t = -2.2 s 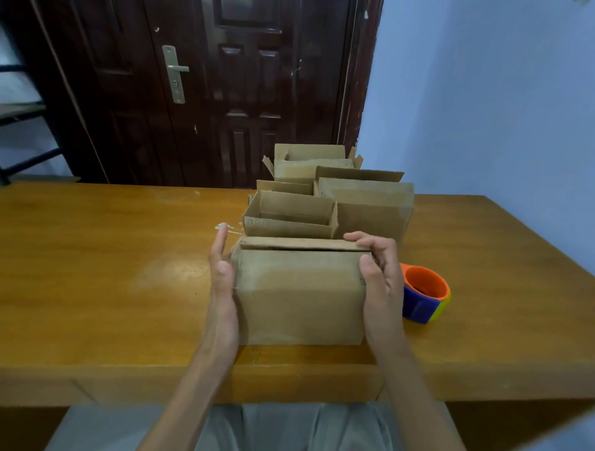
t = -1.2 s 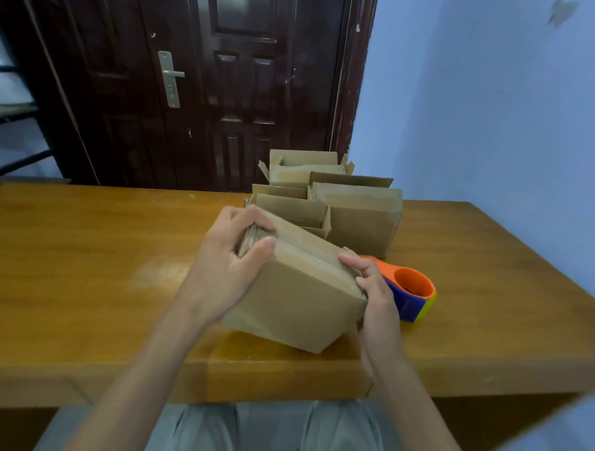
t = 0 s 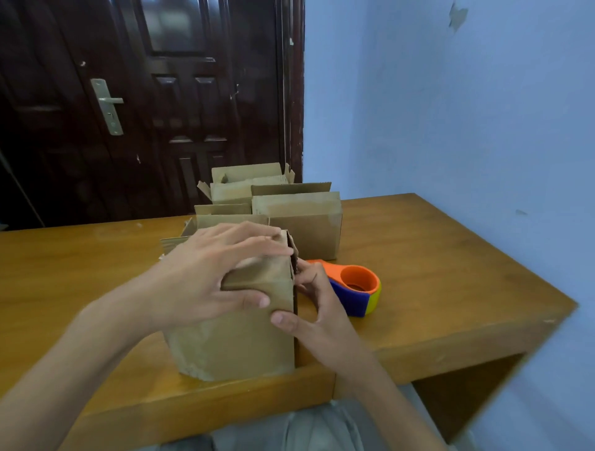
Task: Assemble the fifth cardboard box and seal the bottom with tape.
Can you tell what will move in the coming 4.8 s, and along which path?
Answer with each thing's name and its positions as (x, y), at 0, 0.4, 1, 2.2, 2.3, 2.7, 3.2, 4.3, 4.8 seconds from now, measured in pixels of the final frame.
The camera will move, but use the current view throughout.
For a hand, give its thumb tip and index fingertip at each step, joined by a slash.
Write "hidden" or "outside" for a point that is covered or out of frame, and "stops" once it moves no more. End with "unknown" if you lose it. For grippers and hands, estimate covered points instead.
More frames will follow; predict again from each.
brown cardboard box: (237, 312) (237, 310) (235, 308) (223, 315) (224, 312) (228, 291) (215, 297) (224, 299) (229, 300)
orange and blue tape dispenser: (349, 286) (349, 286) (327, 280) (331, 268) (329, 267) (323, 266) (318, 263) (323, 269) (328, 267)
left hand: (275, 302)/(293, 247) (271, 309)/(302, 260) (262, 310)/(299, 270) (266, 319)/(301, 271) (264, 320)/(298, 270) (265, 263)/(262, 221) (262, 310)/(264, 234) (261, 297)/(278, 257) (261, 298)/(276, 266)
right hand: (268, 308)/(290, 283) (271, 306)/(283, 268) (315, 273)/(322, 249) (315, 240)/(283, 249) (312, 242)/(277, 247) (309, 243)/(277, 246) (306, 242)/(270, 241) (311, 250)/(276, 247) unknown

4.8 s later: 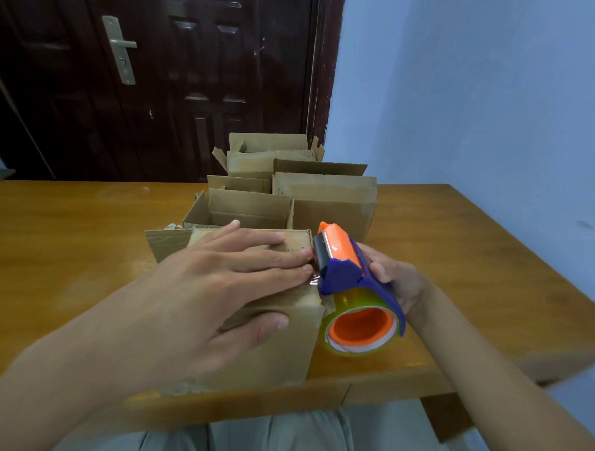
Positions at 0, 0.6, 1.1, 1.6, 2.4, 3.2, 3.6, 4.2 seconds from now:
brown cardboard box: (244, 312) (242, 311) (236, 313) (236, 314) (233, 319) (230, 326) (228, 317) (241, 297)
orange and blue tape dispenser: (369, 281) (379, 280) (404, 279) (367, 302) (390, 266) (393, 260) (409, 275) (373, 296)
left hand: (285, 316)/(305, 272) (305, 328)/(304, 286) (306, 323)/(304, 278) (305, 313)/(302, 269) (366, 308)/(301, 287) (348, 316)/(305, 301) (340, 326)/(296, 310) (356, 337)/(314, 316)

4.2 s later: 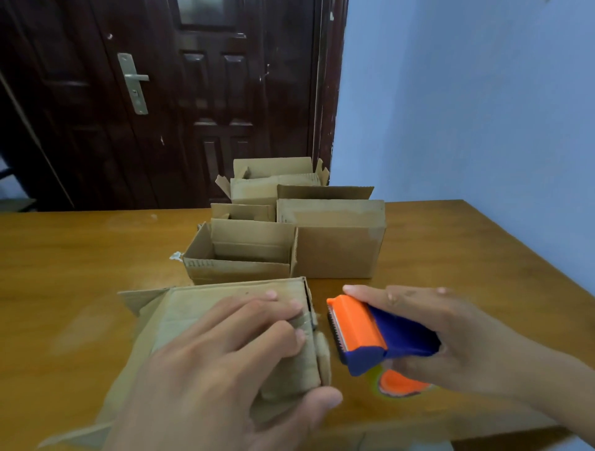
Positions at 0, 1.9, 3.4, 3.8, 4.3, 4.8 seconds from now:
brown cardboard box: (232, 358) (220, 379) (212, 368) (215, 382) (229, 359) (169, 383)
orange and blue tape dispenser: (384, 340) (409, 298) (344, 367) (342, 369) (344, 310) (203, 298)
left hand: (363, 412)/(315, 375) (303, 349)/(298, 343) (287, 405)/(294, 332) (329, 432)/(308, 338) (272, 386)/(260, 287) (100, 393)/(104, 317)
right hand: (366, 382)/(332, 306) (407, 330)/(375, 258) (324, 405)/(328, 305) (321, 407)/(329, 306) (323, 359)/(319, 242) (145, 332)/(118, 235)

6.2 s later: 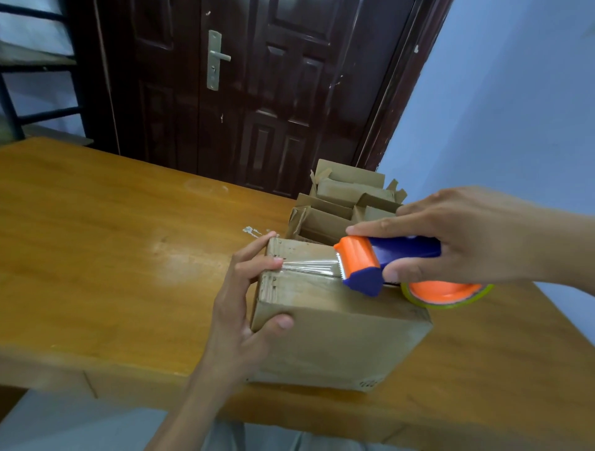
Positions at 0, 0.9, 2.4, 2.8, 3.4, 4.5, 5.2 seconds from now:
orange and blue tape dispenser: hidden (417, 273) hidden hidden hidden (467, 342) (485, 353)
left hand: (290, 303)/(281, 258) (330, 310)/(313, 268) unknown

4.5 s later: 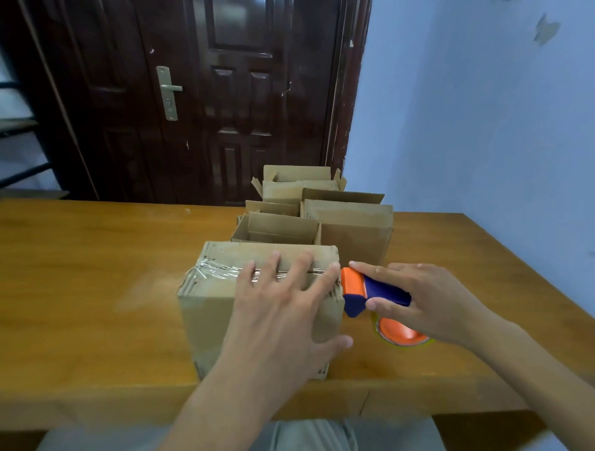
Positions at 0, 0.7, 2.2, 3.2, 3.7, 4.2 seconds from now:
orange and blue tape dispenser: (381, 300) (397, 307) (388, 288) (372, 281) (346, 319) (362, 297)
left hand: (351, 341)/(326, 272) (347, 335)/(321, 257) (328, 317)/(319, 263) (329, 316)/(319, 262) (327, 320)/(318, 264) (331, 307)/(320, 249)
right hand: (369, 302)/(350, 259) (384, 315)/(358, 260) (358, 288)/(340, 254) (337, 282)/(324, 252) (334, 327)/(354, 296) (360, 316)/(352, 282)

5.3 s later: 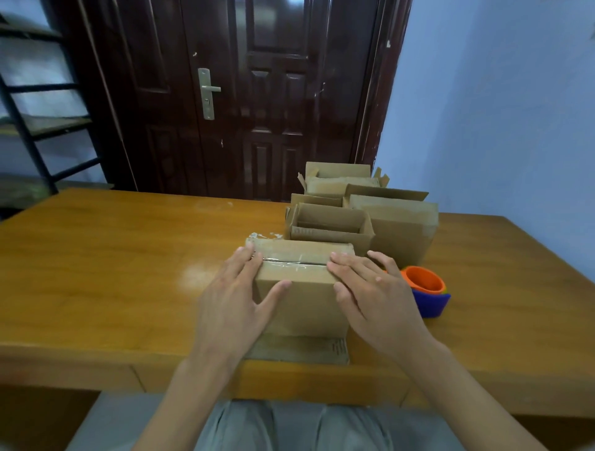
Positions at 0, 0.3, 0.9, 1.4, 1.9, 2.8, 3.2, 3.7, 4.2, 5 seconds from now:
brown cardboard box: (299, 296) (299, 292) (305, 293) (306, 293) (305, 295) (312, 295) (313, 296) (313, 299) (314, 299) (304, 307)
left hand: (289, 279)/(259, 252) (281, 282)/(261, 255) (291, 281)/(258, 251) (298, 286)/(248, 251) (295, 286)/(248, 252) (285, 280)/(253, 257) (287, 279)/(257, 257) (263, 249)/(249, 274) (258, 251)/(252, 268) (284, 290)/(259, 285)
right hand: (340, 275)/(330, 263) (287, 269)/(284, 264) (351, 274)/(342, 258) (360, 271)/(364, 253) (365, 274)/(359, 259) (362, 252)/(361, 273) (361, 247)/(366, 275) (357, 249)/(361, 270) (364, 247)/(354, 254) (345, 257)/(350, 244)

